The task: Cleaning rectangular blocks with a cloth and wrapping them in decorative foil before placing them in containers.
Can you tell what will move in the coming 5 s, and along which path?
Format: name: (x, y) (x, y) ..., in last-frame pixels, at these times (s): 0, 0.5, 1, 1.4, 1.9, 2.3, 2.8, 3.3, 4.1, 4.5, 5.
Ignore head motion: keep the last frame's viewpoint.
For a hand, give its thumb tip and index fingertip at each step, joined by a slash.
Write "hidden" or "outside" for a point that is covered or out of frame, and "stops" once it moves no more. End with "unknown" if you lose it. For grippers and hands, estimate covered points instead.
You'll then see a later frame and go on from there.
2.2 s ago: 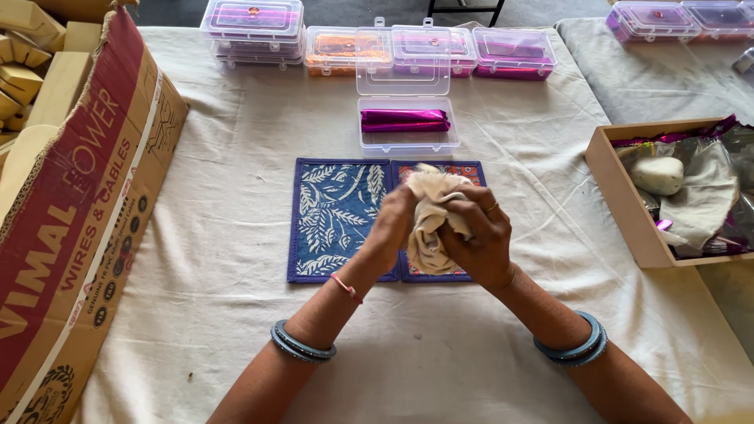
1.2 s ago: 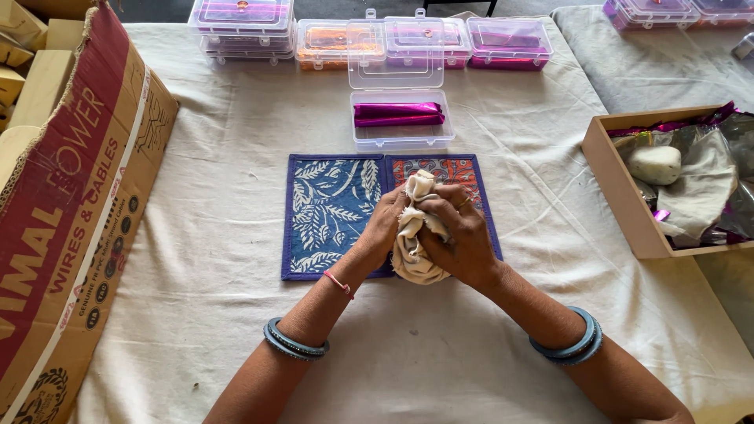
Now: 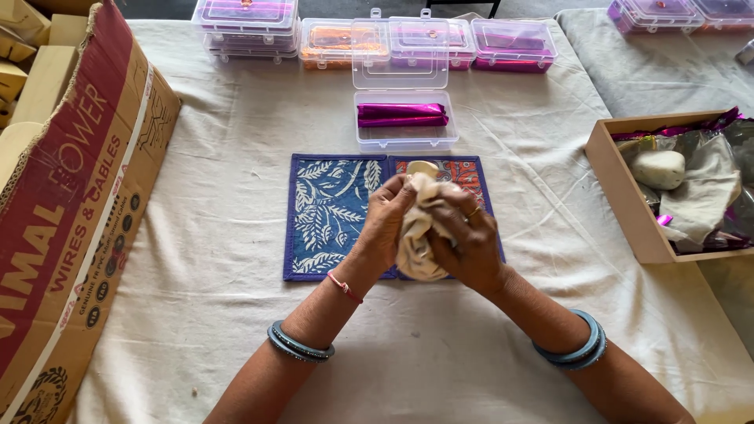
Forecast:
cream cleaning cloth: (422, 227) (444, 204) (411, 248) (439, 211) (403, 261) (486, 226) (529, 223) stops
pale wooden block: (419, 184) (428, 194) (426, 185) (416, 185) (403, 185) (404, 195) (417, 201) (412, 221) (410, 213) stops
left hand: (414, 179)/(426, 180) (430, 184)/(448, 172) (395, 172)/(431, 173) (421, 187)/(439, 190) (382, 165)/(414, 172) (413, 180)/(417, 186) (405, 176)/(424, 186) (428, 209)/(414, 206) (391, 230)/(391, 200) (395, 222)/(394, 197) (292, 165)/(269, 119)
right hand: (430, 231)/(426, 205) (452, 209)/(453, 185) (413, 257)/(411, 234) (443, 220)/(443, 196) (405, 267)/(398, 247) (480, 208)/(485, 193) (421, 212)/(428, 178) (427, 221)/(431, 181) (421, 229)/(430, 198) (423, 231)/(427, 198) (426, 233)/(429, 201)

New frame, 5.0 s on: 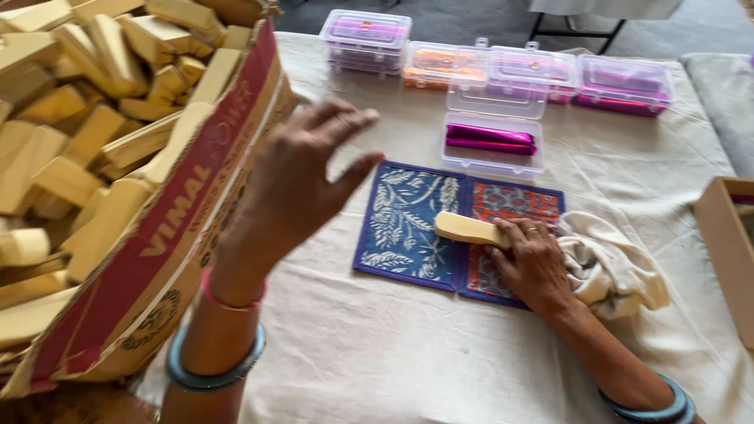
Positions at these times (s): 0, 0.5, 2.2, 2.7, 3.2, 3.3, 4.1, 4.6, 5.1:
pale wooden block: (474, 231) (472, 234) (476, 228) (478, 229) (477, 228) (475, 228) (484, 227) (492, 226) (492, 226)
magenta and silver foil sheet: hidden hidden hidden hidden hidden outside (453, 277) (459, 247) (436, 241)
left hand: (386, 162)/(374, 121) (174, 152)/(140, 119) unknown
right hand: (491, 251)/(499, 220) (492, 253)/(498, 220) (495, 248)/(501, 216) (496, 248)/(503, 217) (496, 248)/(502, 217) (495, 247)/(502, 217) (477, 268)/(492, 223) (488, 264)/(487, 232) (453, 290)/(462, 251)

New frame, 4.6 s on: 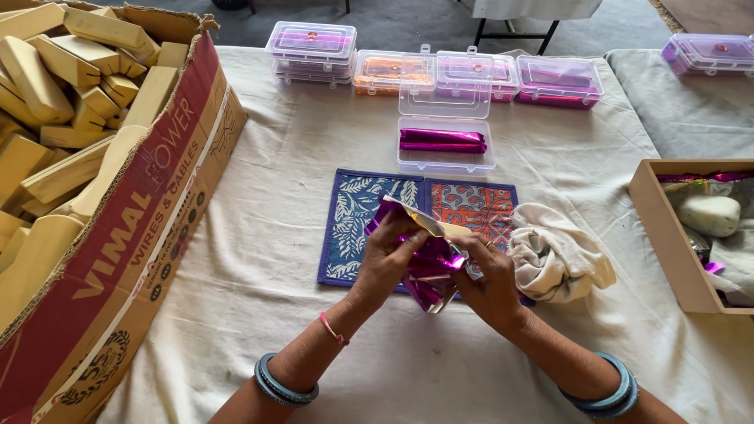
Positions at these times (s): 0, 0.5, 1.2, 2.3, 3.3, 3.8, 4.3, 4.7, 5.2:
pale wooden block: (455, 232) (455, 232) (455, 232) (455, 232) (465, 208) (446, 217) (417, 244) (429, 228) (424, 240)
magenta and silver foil sheet: (424, 253) (400, 250) (414, 281) (410, 286) (417, 290) (418, 277) (405, 281) (406, 266) (416, 275)
left hand: (423, 235)/(428, 228) (411, 232)/(418, 230) (395, 231)/(403, 227) (426, 265)/(425, 251) (436, 281)/(433, 242) (434, 280)/(433, 243) (416, 269)/(427, 255) (406, 282)/(424, 254) (405, 303)/(415, 282)
right hand: (453, 267)/(449, 236) (420, 297)/(425, 258) (450, 258)/(450, 214) (447, 256)/(447, 230) (479, 219)/(487, 195) (474, 228)/(479, 211) (445, 263)/(438, 238) (448, 247)/(455, 227) (443, 255)/(446, 233)

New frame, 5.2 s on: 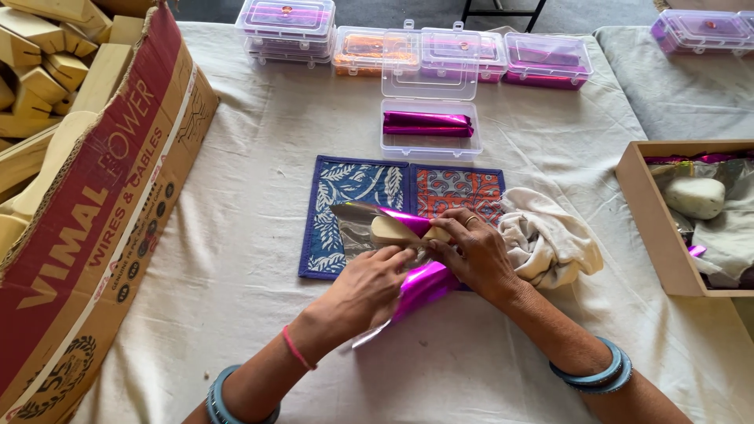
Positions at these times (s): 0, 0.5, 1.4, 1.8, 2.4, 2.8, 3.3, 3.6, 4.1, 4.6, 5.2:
pale wooden block: (410, 231) (405, 233) (391, 236) (387, 237) (391, 235) (390, 235) (392, 233) (392, 233) (392, 231) (404, 234) (398, 238)
magenta and silver foil sheet: (403, 265) (413, 279) (410, 281) (410, 284) (414, 277) (414, 275) (410, 279) (410, 277) (411, 276) (409, 286) (406, 275)
left hand: (392, 294)/(402, 273) (430, 328)/(426, 272) (433, 321)/(427, 269) (433, 319)/(426, 268) (431, 319)/(426, 266) (430, 317)/(424, 267) (431, 317)/(424, 267) (429, 315)/(424, 267) (428, 313)/(424, 264) (384, 246)/(374, 240) (371, 222)/(358, 192)
right hand: (431, 244)/(433, 222) (431, 242)/(428, 220) (421, 249)/(414, 228) (420, 248)/(413, 229) (415, 245)/(411, 215) (417, 247)/(412, 215) (419, 246)/(418, 217) (419, 245)/(418, 217) (421, 246)/(416, 215) (427, 245)/(426, 213) (426, 230)/(425, 203)

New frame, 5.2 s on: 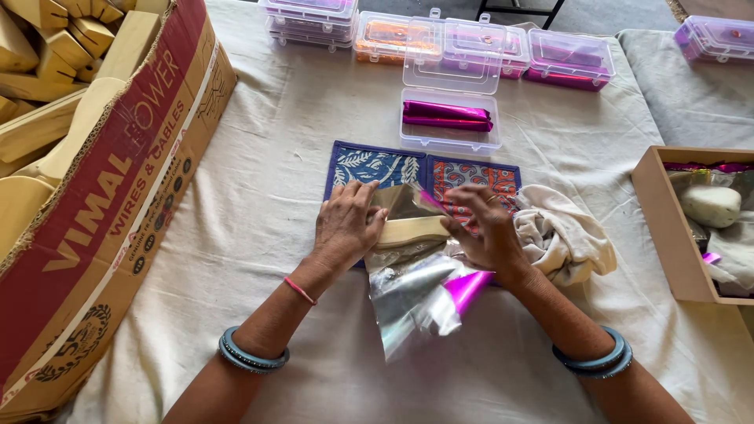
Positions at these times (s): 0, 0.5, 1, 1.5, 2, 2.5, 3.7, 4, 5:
pale wooden block: (411, 231) hidden hidden hidden (457, 203) (447, 203) (437, 201) stops
magenta and silver foil sheet: (417, 269) (434, 213) (447, 197) (454, 211) (442, 205) (441, 225) (417, 230) (417, 228) (426, 222)
left hand: (385, 213)/(374, 182) (412, 180)/(409, 179) (456, 254)/(452, 237) (458, 244)/(490, 183) (447, 222)/(459, 206) (456, 270)/(452, 248) (450, 271)/(454, 239) (451, 270)/(455, 238) (455, 278)/(455, 245)
right hand: (441, 225)/(442, 197) (466, 197)/(466, 185) (484, 187)/(482, 181) (478, 194)/(480, 188) (480, 194)/(479, 189) (490, 189)/(500, 166) (443, 210)/(442, 184) (441, 207)/(440, 183) (466, 191)/(469, 180)

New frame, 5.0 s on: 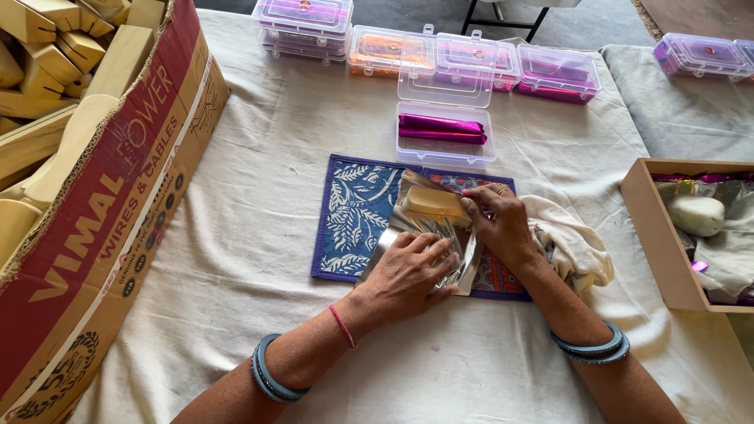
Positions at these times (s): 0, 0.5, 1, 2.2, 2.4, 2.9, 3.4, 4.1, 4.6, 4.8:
right hand: (464, 202)/(466, 190) (467, 201)/(469, 195) (467, 202)/(469, 197) (447, 226)/(457, 202) (447, 224)/(456, 202) (446, 223)/(455, 202) (447, 223)/(455, 202) (462, 202)/(469, 187) (463, 204)/(467, 191) (464, 209)/(464, 201)

